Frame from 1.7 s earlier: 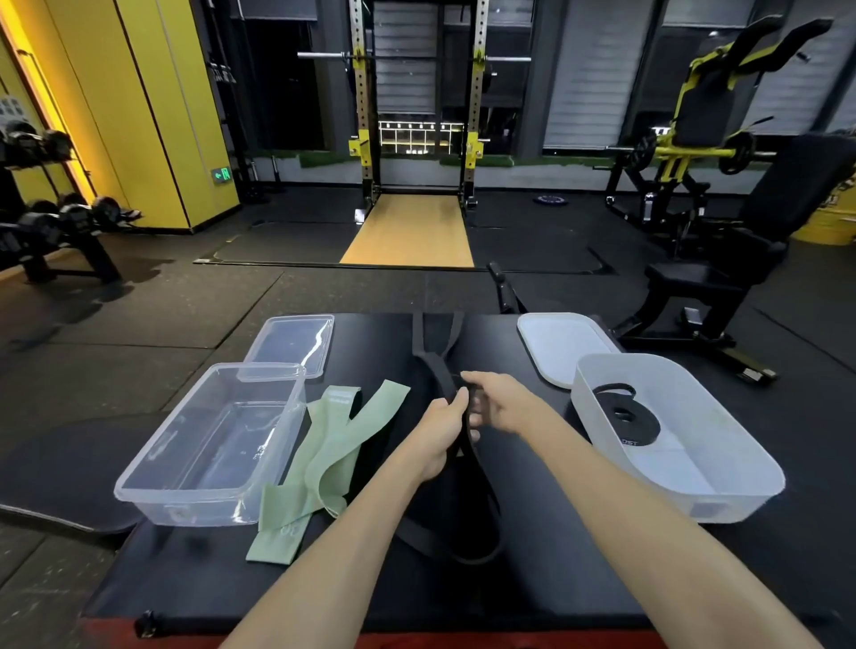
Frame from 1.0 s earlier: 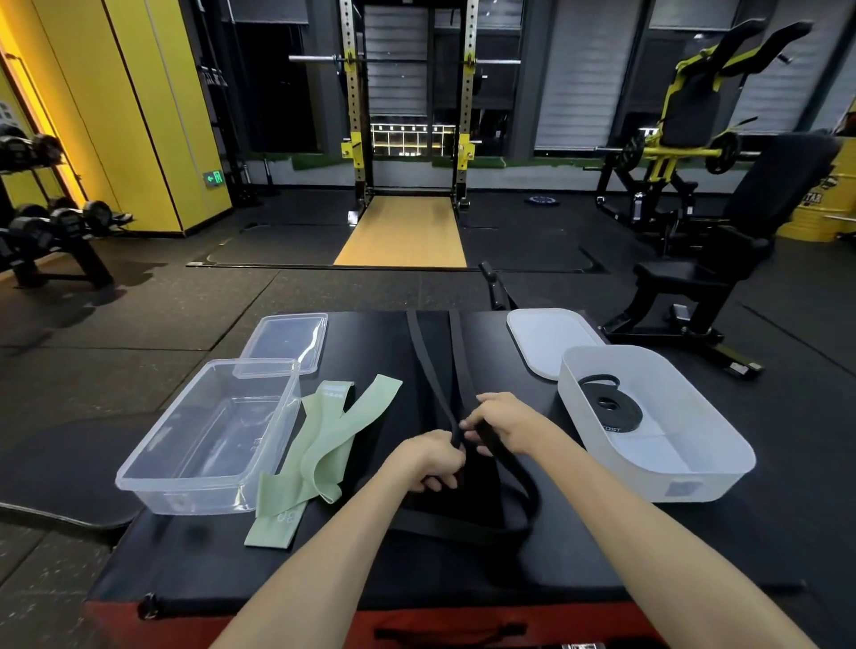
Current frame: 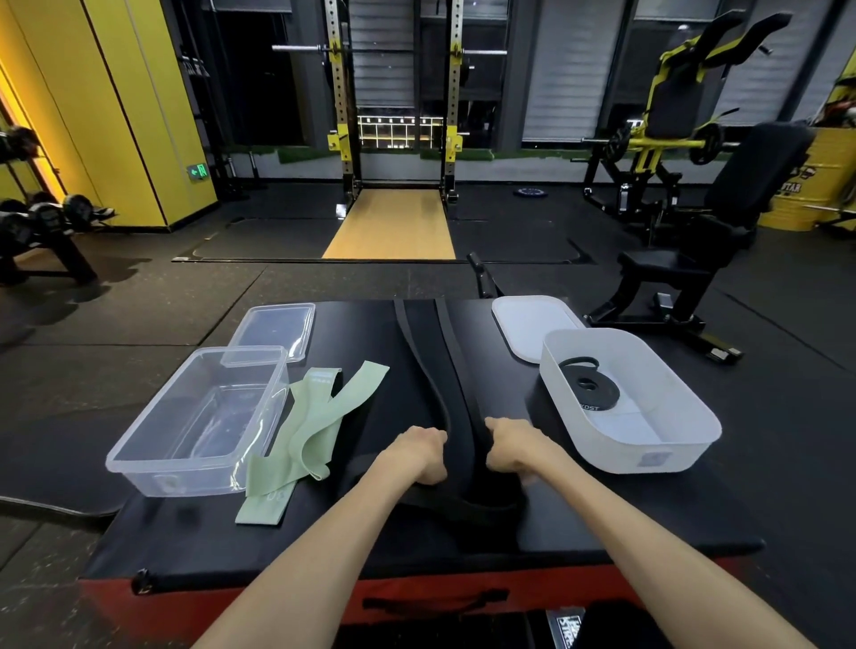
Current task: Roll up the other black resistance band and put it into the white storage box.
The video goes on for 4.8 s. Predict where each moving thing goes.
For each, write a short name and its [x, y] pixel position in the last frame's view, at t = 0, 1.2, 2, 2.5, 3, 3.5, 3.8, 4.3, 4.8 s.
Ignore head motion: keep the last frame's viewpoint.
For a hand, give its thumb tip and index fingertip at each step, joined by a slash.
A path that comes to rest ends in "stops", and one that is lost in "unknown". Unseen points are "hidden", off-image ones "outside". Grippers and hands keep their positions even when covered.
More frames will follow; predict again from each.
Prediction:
long black resistance band: [445, 415] [436, 421] [427, 444] [459, 461] [455, 459] [449, 451] [444, 452] [456, 457] [447, 453]
left hand: [432, 468]/[441, 442] [436, 460]/[427, 465] [431, 496]/[429, 469] [452, 496]/[462, 502] [453, 491]/[466, 482] [465, 484]/[439, 451] [445, 486]/[428, 477] [448, 493]/[446, 508] [458, 496]/[451, 484]
right hand: [502, 456]/[485, 423] [497, 475]/[488, 449] [495, 474]/[489, 470] [478, 497]/[489, 497] [468, 520]/[448, 506] [477, 507]/[482, 465] [510, 518]/[520, 506] [475, 517]/[473, 514] [483, 492]/[492, 494]

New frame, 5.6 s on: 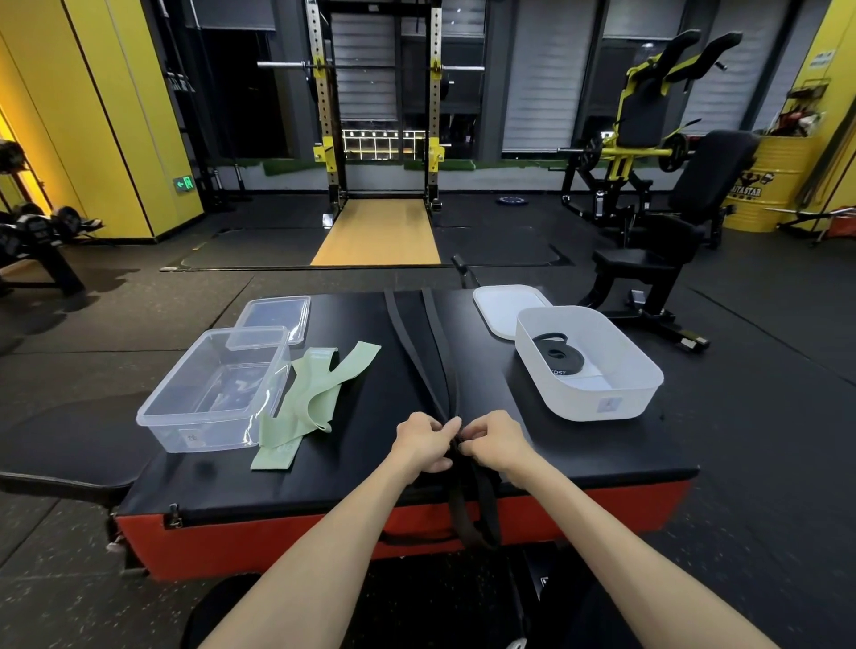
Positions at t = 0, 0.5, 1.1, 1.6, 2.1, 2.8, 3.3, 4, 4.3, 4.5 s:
long black resistance band: [449, 407] [443, 400] [444, 402] [443, 396] [433, 376] [408, 385] stops
left hand: [456, 420]/[448, 436] [443, 425]/[442, 439] [446, 418]/[447, 434] [441, 411]/[443, 419] [419, 395]/[429, 385] [413, 421]/[389, 408] [428, 430]/[437, 429] [429, 423]/[434, 422] stops
right hand: [464, 450]/[459, 444] [448, 448]/[455, 452] [449, 457]/[459, 445] [442, 436]/[450, 433] [428, 445]/[448, 439] [424, 468]/[440, 429] [457, 444]/[455, 431] [477, 442]/[465, 434] [468, 425]/[466, 425] [461, 445]/[457, 420]

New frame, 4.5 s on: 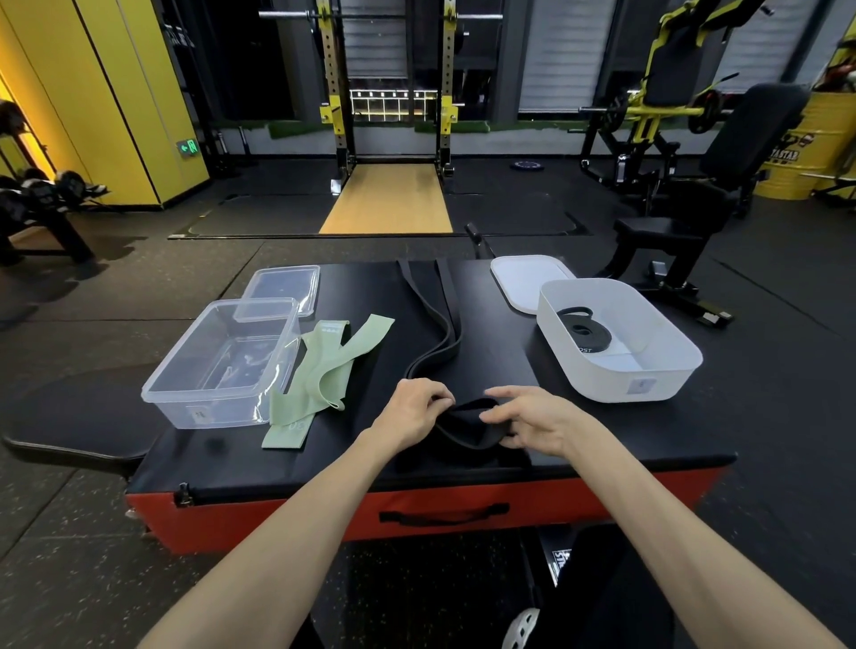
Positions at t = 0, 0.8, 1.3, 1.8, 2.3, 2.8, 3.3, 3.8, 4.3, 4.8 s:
long black resistance band: [425, 360] [426, 357] [426, 356] [424, 356] [426, 355] [428, 356] [425, 351] [432, 342] [443, 381] [440, 337]
left hand: [446, 397]/[451, 401] [451, 435]/[453, 402] [451, 431]/[446, 418] [452, 428]/[446, 417] [452, 424]/[444, 413] [448, 390]/[452, 391] [454, 402]/[457, 387] [440, 385]/[448, 379] [438, 375]/[436, 372] [431, 339]/[437, 334]
right hand: [481, 426]/[476, 399] [493, 434]/[486, 417] [500, 446]/[499, 424] [504, 438]/[493, 436] [504, 437]/[488, 435] [491, 449]/[500, 439] [495, 446]/[506, 440] [526, 429]/[542, 434] [537, 437]/[552, 444] [539, 437]/[553, 441]

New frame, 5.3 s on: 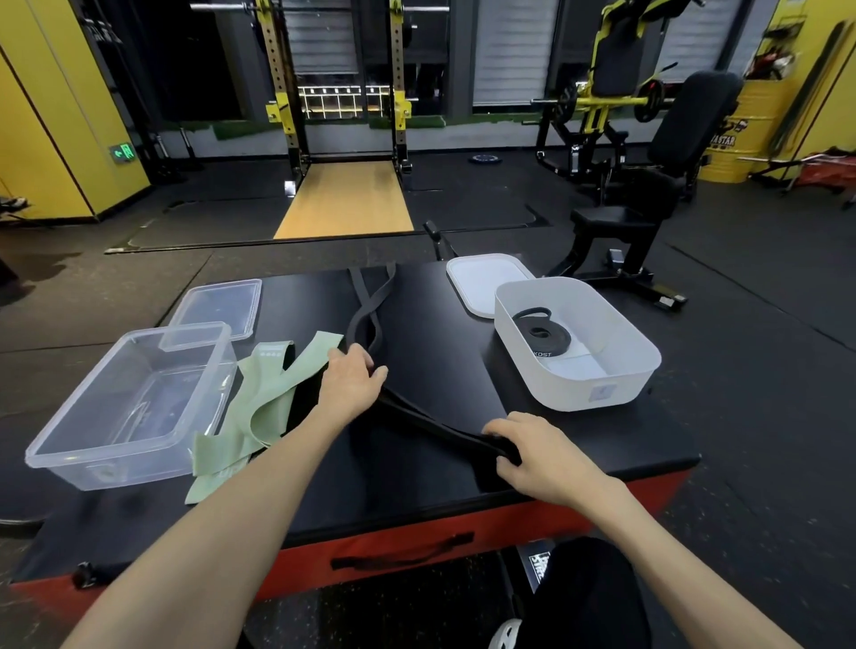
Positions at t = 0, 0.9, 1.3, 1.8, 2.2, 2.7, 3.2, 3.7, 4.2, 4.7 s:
long black resistance band: [374, 364] [369, 356] [376, 362] [379, 351] [384, 362] [391, 362] [400, 373] [391, 384] [383, 399] [378, 388]
left hand: [383, 369]/[369, 364] [367, 362]/[353, 369] [366, 337]/[371, 342] [390, 363]/[364, 350] [390, 346]/[379, 354] [392, 324]/[400, 338] [389, 339]/[401, 343] [385, 337]/[397, 337] [383, 346]/[393, 344] [380, 359]/[388, 358]
right hand: [497, 455]/[480, 428] [479, 449]/[481, 445] [479, 451]/[483, 450] [454, 453]/[463, 443] [446, 459]/[461, 455] [455, 459]/[460, 443] [421, 472]/[443, 449] [412, 461]/[419, 470] [399, 442]/[418, 456] [375, 333]/[361, 344]

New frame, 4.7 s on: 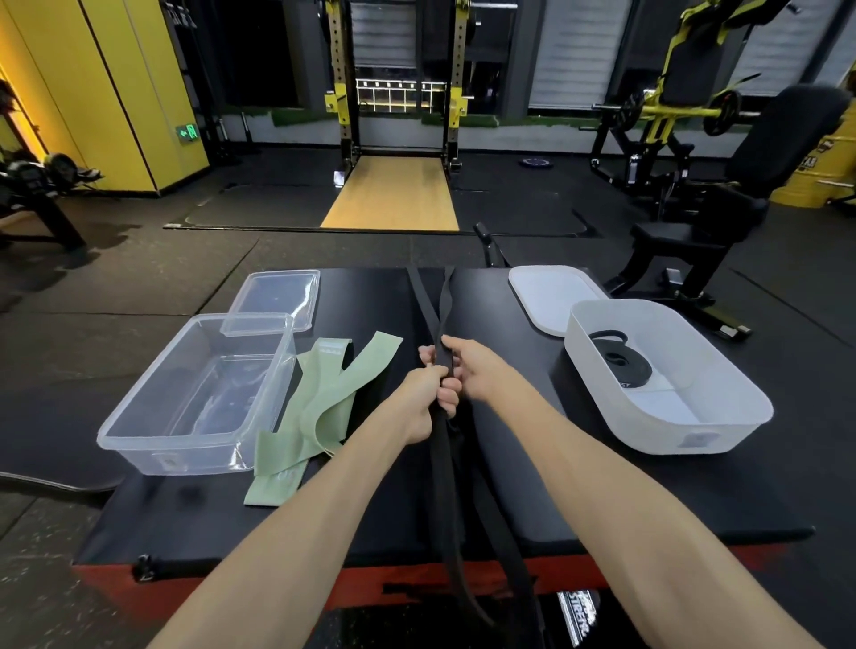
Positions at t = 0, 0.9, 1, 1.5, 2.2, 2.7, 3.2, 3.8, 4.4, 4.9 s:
long black resistance band: [441, 401] [448, 365] [439, 351] [452, 359] [443, 314] [449, 336] [444, 327] [454, 343] [457, 349] [465, 367]
left hand: [447, 371]/[458, 372] [456, 345]/[462, 346] [447, 327]/[453, 327] [462, 313]/[473, 328] [446, 287]/[454, 287] [450, 304]/[456, 304] [435, 301]/[454, 310] [459, 321]/[473, 338] [464, 332]/[482, 349] [471, 358]/[489, 372]
right hand: [442, 341]/[425, 352] [442, 299]/[438, 294] [437, 284]/[428, 274] [444, 276]/[446, 272] [444, 232]/[440, 232] [444, 276]/[442, 280] [440, 251]/[430, 258] [451, 270]/[437, 273] [445, 276]/[432, 283] [453, 301]/[440, 308]

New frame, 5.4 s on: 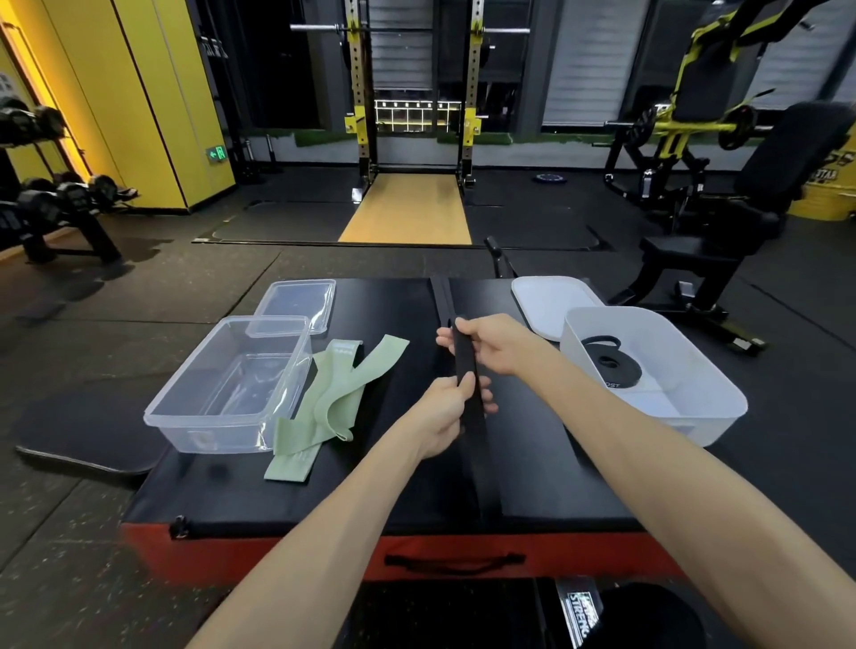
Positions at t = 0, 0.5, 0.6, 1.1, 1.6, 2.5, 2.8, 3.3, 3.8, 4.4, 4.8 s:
long black resistance band: [469, 381] [466, 391] [469, 390] [467, 396] [443, 383] [414, 394] stops
left hand: [472, 375]/[489, 386] [469, 364]/[483, 373] [467, 360]/[482, 371] [468, 374]/[478, 385] [447, 387]/[455, 392] [504, 470]/[507, 451] [500, 461]/[504, 452] [520, 465]/[521, 457] [522, 470]/[522, 459] [513, 464]/[519, 457] [513, 460]/[518, 449]
right hand: [457, 323]/[446, 331] [459, 374]/[457, 408] [459, 404]/[461, 420] [485, 453]/[485, 457] [520, 453]/[510, 454] [529, 471]/[521, 467] [547, 477]/[541, 465] [564, 488]/[558, 474] [549, 478]/[543, 473] [546, 477]/[534, 471] [522, 480]/[521, 459]

